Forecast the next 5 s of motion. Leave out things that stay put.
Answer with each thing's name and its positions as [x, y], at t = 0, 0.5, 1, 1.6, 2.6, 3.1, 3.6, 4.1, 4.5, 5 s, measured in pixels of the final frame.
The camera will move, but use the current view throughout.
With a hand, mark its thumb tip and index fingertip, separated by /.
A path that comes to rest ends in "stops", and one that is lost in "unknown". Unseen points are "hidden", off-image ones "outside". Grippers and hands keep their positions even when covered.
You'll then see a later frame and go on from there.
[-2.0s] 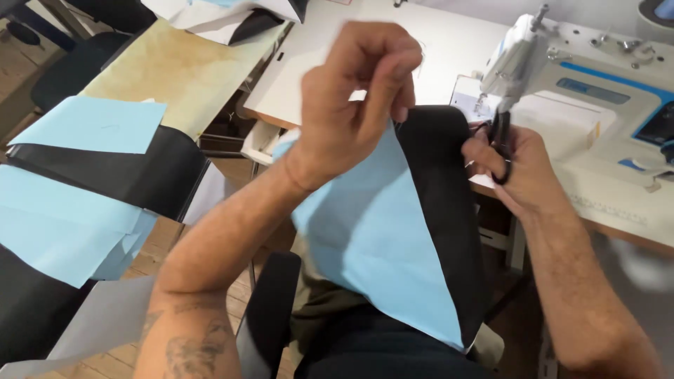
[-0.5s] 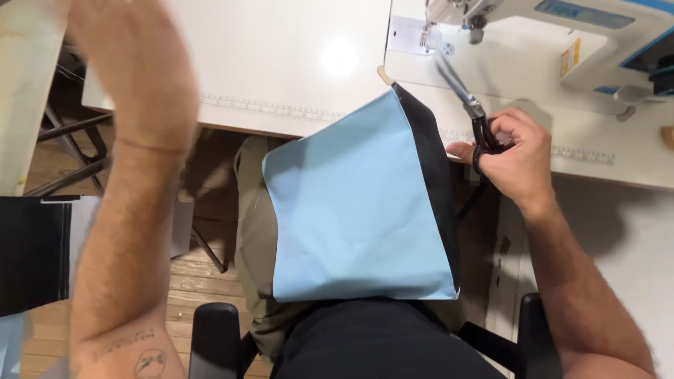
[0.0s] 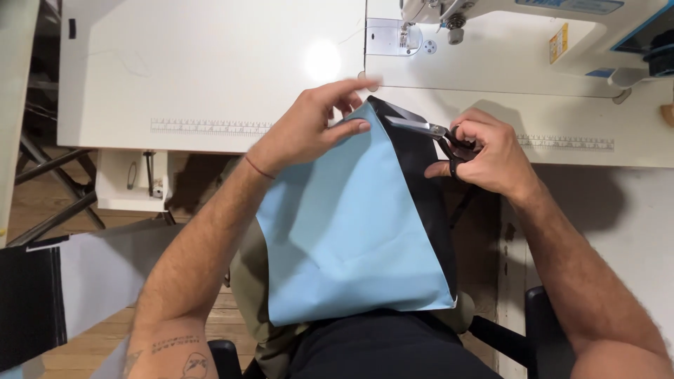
light blue fabric piece with black and white sides: [360, 221] [372, 228] [371, 230] [369, 222] [370, 233] stops
black-handled scissors: [437, 133] [440, 136] [448, 147] [496, 147] [457, 204] [475, 174] [473, 168] [482, 166] [478, 162] [476, 161]
small pale pink fabric scrap: hidden hidden hidden [480, 194] [485, 276] [446, 217] [413, 167] hidden hidden hidden
left hand: [370, 128]/[375, 83] [378, 144]/[387, 130] [382, 153]/[383, 144] [383, 139]/[381, 125] [398, 151]/[390, 141] [392, 150]/[402, 121] [396, 155]/[405, 127] [398, 154]/[407, 126] [395, 158]/[407, 131] [400, 163]/[412, 135]
right hand: [424, 169]/[455, 151] [435, 178]/[474, 139] [446, 187]/[488, 155] [486, 197]/[493, 200] [471, 259]/[485, 266] [463, 193]/[524, 188] [464, 181]/[523, 181] [475, 174]/[536, 178] [534, 167]/[541, 174] [468, 178]/[522, 171]

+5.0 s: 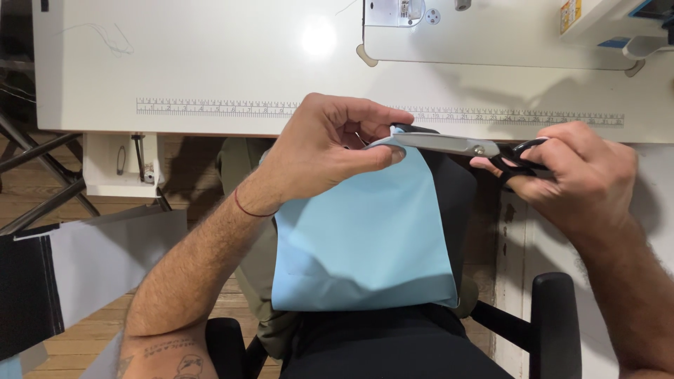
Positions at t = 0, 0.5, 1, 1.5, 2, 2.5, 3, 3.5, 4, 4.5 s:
light blue fabric piece with black and white sides: [369, 225] [372, 214] [322, 133] [302, 138] [307, 143] [303, 143] stops
black-handled scissors: [480, 148] [481, 149] [498, 156] [466, 152] [485, 132] [458, 227] [459, 217] [474, 219] [462, 221] [458, 219]
small pale pink fabric scrap: hidden hidden hidden hidden [435, 179] [459, 227] [483, 276] [494, 279] [478, 282] [476, 283]
left hand: [402, 154]/[414, 123] [387, 134]/[398, 99] [241, 25]/outside [417, 180]/[429, 141] [398, 106]/[396, 106] [404, 144]/[398, 147] [404, 148]/[394, 148] stops
right hand: [472, 167]/[529, 159] [468, 185]/[521, 172] [462, 190]/[458, 187] [429, 182]/[436, 188] [440, 165]/[437, 168] [468, 286]/[485, 286] [470, 265]/[494, 276] [484, 268]/[508, 287] [470, 270]/[480, 283] [466, 271]/[482, 284]

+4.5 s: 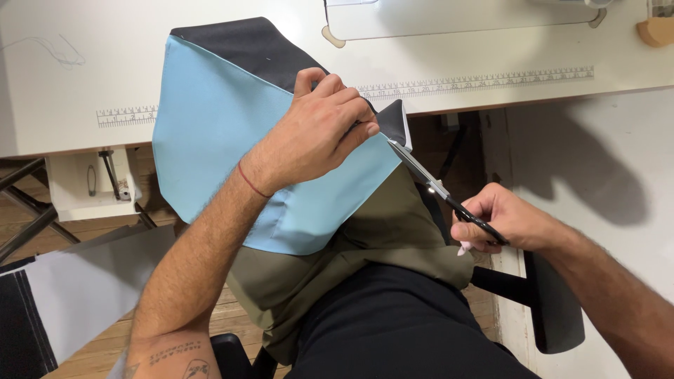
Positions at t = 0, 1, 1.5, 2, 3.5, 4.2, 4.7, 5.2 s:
light blue fabric piece with black and white sides: [271, 137] hidden hidden [243, 100] [218, 90] [220, 91] [215, 86] [210, 98]
black-handled scissors: [439, 189] [488, 145] [413, 139] [435, 120] [464, 141] [419, 169] [445, 181] [425, 148]
small pale pink fabric scrap: [464, 248] [465, 198] [395, 184] [388, 147] hidden hidden hidden hidden
right hand: [454, 238]/[470, 250] [483, 196]/[470, 209] [403, 180]/[397, 185] [390, 140]/[390, 147] [415, 164]/[419, 161] [387, 188]/[390, 189] [432, 223]/[454, 218] [439, 183]/[476, 164]

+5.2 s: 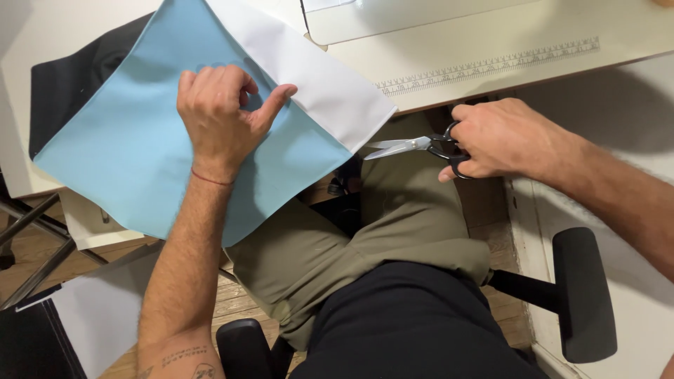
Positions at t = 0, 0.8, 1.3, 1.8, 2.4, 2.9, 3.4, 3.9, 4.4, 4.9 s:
light blue fabric piece with black and white sides: [198, 121] [197, 127] [191, 166] [220, 166] [224, 163] [219, 163] [219, 169] [231, 165] [238, 165] [251, 161]
black-handled scissors: [423, 143] [470, 140] [441, 164] [424, 153] [504, 125] [437, 184] [434, 188] [433, 193] [447, 194] [438, 162]
small pale pink fabric scrap: hidden hidden hidden hidden [455, 148] [451, 257] [452, 253] [444, 247] [463, 252] hidden
left hand: [294, 85]/[245, 101] [338, 155]/[343, 139] [331, 140]/[341, 144] [356, 142]/[369, 126] [352, 125]/[362, 109] [353, 125]/[362, 107] [358, 135]/[370, 114] [362, 140]/[377, 126] [367, 140]/[380, 131] [364, 135]/[378, 122]
right hand: [440, 178]/[478, 154] [463, 177]/[506, 171] [425, 201]/[469, 190] [403, 187]/[451, 189] [428, 178]/[449, 166] [494, 251]/[476, 248] [511, 248]/[484, 252] [496, 261]/[475, 247] [509, 255]/[499, 252] [413, 208]/[475, 199]

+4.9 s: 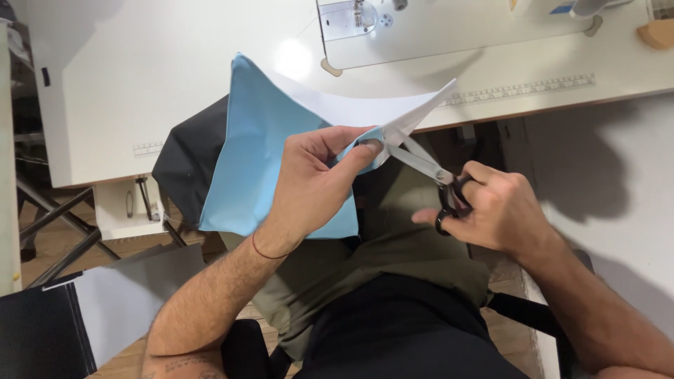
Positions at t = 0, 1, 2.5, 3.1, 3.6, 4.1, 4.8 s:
light blue fabric piece with black and white sides: [274, 158] [283, 161] hidden [282, 367] outside outside [373, 360]
black-handled scissors: [442, 176] [434, 173] [330, 234] outside [654, 355] [602, 284] [645, 259]
small pale pink fabric scrap: hidden hidden [307, 257] outside [495, 348] [481, 307] [517, 271]
right hand: [417, 217]/[476, 212] [421, 208]/[468, 213] [315, 285]/[304, 267] outside [514, 376]/[509, 378] [503, 333]/[491, 324] [521, 295]/[526, 295]

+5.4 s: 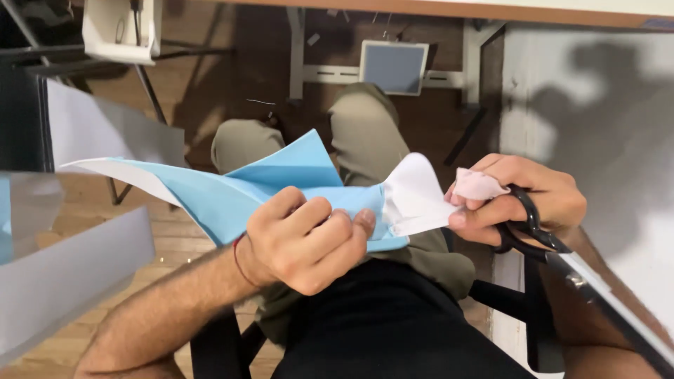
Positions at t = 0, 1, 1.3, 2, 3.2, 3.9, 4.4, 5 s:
light blue fabric piece with black and white sides: [295, 200] [265, 214] [199, 204] outside [258, 192] [179, 299] [42, 192] outside
black-handled scissors: [577, 276] [448, 111] [377, 130] outside [514, 66] outside outside outside
small pale pink fabric scrap: [477, 185] [427, 122] [375, 169] outside [480, 69] hidden hidden hidden
left hand: [366, 203]/[337, 244] [242, 200]/[216, 198] [97, 189]/[73, 191] outside [251, 297]/[257, 282] [138, 310]/[132, 283] unknown
right hand: [447, 219]/[463, 227] [409, 160]/[425, 168] [374, 179]/[370, 180] [378, 113]/[393, 72] [470, 87]/[454, 89] outside outside outside

